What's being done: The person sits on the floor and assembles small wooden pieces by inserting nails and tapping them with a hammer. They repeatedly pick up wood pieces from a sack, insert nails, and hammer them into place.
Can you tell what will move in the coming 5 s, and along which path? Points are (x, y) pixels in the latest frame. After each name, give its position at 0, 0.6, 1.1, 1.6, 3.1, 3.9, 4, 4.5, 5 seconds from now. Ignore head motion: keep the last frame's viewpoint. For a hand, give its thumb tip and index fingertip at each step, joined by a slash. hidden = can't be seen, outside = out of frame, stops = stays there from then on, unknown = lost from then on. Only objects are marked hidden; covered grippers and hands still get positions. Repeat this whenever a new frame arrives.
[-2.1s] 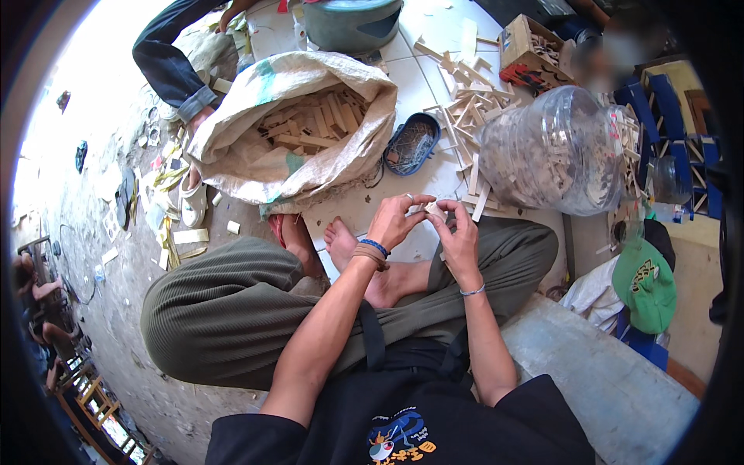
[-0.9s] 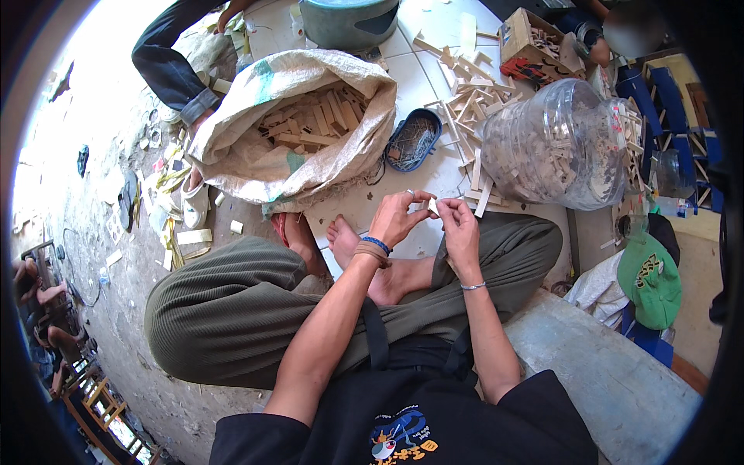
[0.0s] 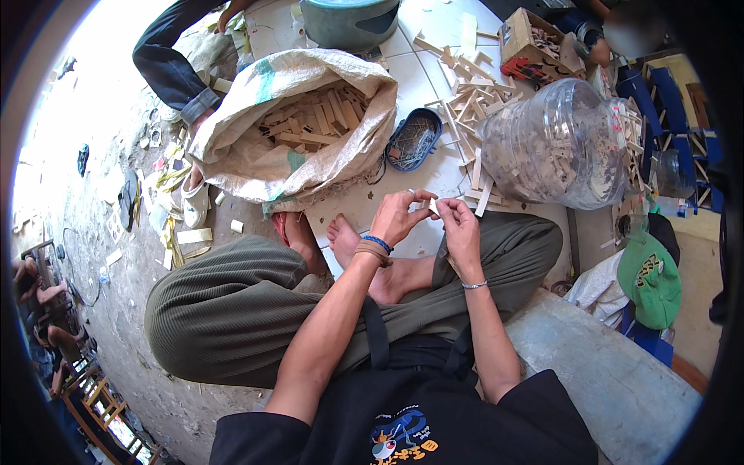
right hand: (439, 203)/(438, 205) (440, 202)/(439, 203) (440, 202)/(438, 204) (441, 202)/(439, 203) (441, 203)/(440, 206) (422, 146)/(425, 141) (419, 144)/(421, 140) (419, 140)/(421, 139) (443, 162)/(449, 158)

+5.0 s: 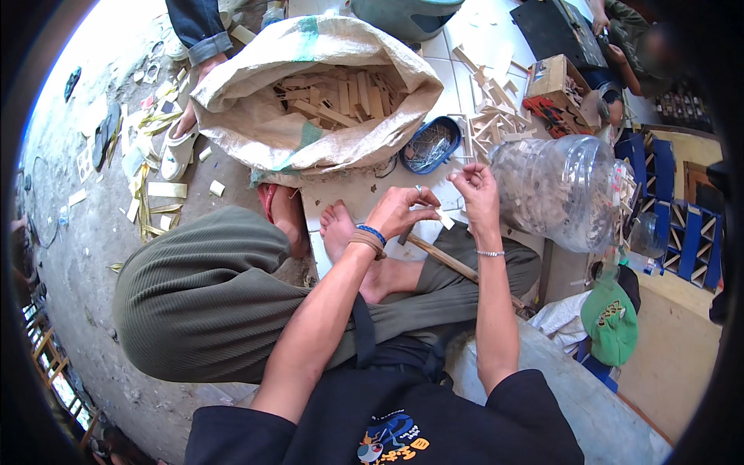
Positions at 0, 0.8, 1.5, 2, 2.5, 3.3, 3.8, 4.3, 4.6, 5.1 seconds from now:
small metal nail: (458, 173) (444, 206) (441, 207) (440, 207) (436, 208) stops
right hand: (453, 174)/(459, 171) (448, 208)/(450, 204) (446, 211)/(449, 208) (446, 212)/(448, 206) (445, 212)/(444, 205) (438, 216)/(436, 213) (437, 217)/(435, 214) (447, 224)/(448, 223) (432, 278)/(441, 269) (453, 278)/(469, 265)

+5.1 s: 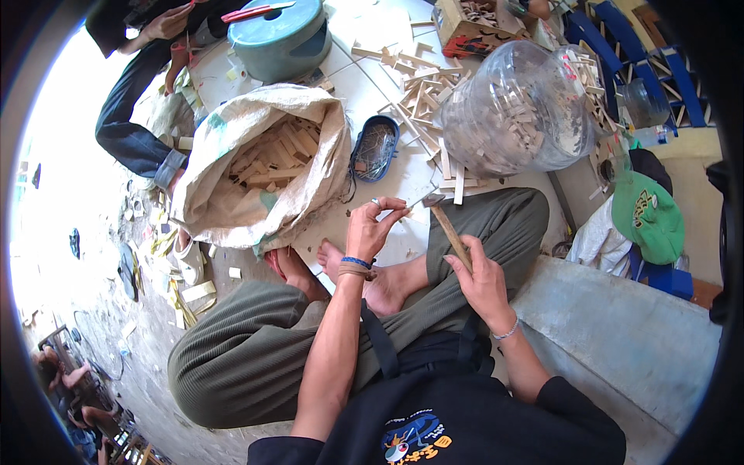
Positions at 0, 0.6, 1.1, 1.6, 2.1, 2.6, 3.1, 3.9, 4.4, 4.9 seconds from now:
hammer with wooden handle: (455, 242) (434, 233) (445, 228) (434, 231) (444, 214) (438, 217) stops
right hand: (450, 259)/(462, 239) (441, 252)/(438, 220) (447, 248)/(448, 216) (443, 250)/(438, 218) (438, 229)/(445, 199) (414, 201)/(423, 215) stops

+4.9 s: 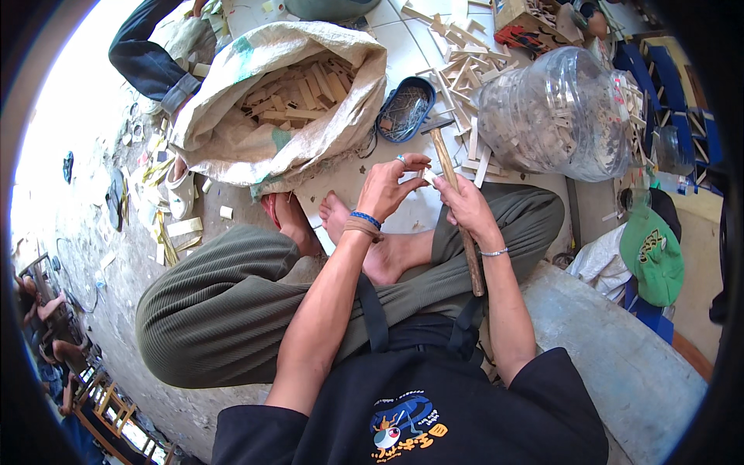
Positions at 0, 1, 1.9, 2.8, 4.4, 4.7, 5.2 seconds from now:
right hand: (436, 177)/(436, 187) (435, 177)/(440, 191) (432, 176)/(436, 190) (459, 217)/(470, 180) (455, 230)/(461, 197) stops

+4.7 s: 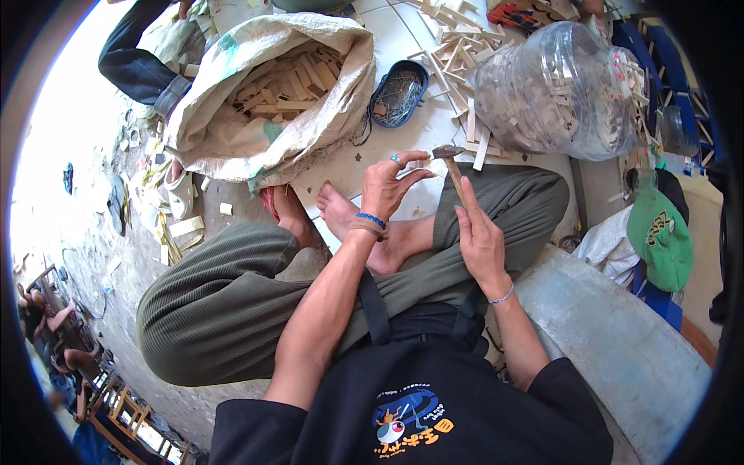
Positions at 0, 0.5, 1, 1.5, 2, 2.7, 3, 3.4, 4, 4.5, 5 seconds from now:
short flat wooden piece: (438, 166) (434, 166) (437, 166) (437, 166) (437, 166) (438, 166) (437, 164) (436, 164) (481, 152) (507, 153) (488, 147)
long thin wooden strip: (421, 164) (417, 163) (417, 161) (417, 161) (417, 162) (417, 161) (417, 160) (418, 159) (453, 153) (473, 150) (447, 140)
hammer with wooden handle: (459, 188) (450, 189) (470, 184) (459, 187) (451, 190) (469, 188) (462, 187) (453, 188) (513, 168) (539, 165) (510, 155)
left hand: (426, 174)/(423, 155) (425, 169)/(420, 144) (424, 167)/(418, 145) (426, 167)/(419, 145) (426, 166)/(418, 144) (427, 166)/(420, 145) (428, 166)/(420, 145) (430, 166)/(420, 144) (466, 160)/(461, 133) (478, 163)/(499, 122) (448, 150)/(451, 117)
right hand: (459, 212)/(466, 178) (457, 212)/(463, 177) (461, 209)/(470, 177) (460, 213)/(464, 179) (458, 212)/(461, 179) (461, 211)/(468, 178) (460, 212)/(460, 177) (458, 209)/(462, 174) (491, 162)/(487, 149) (513, 176)/(499, 162) (480, 153)/(488, 154)

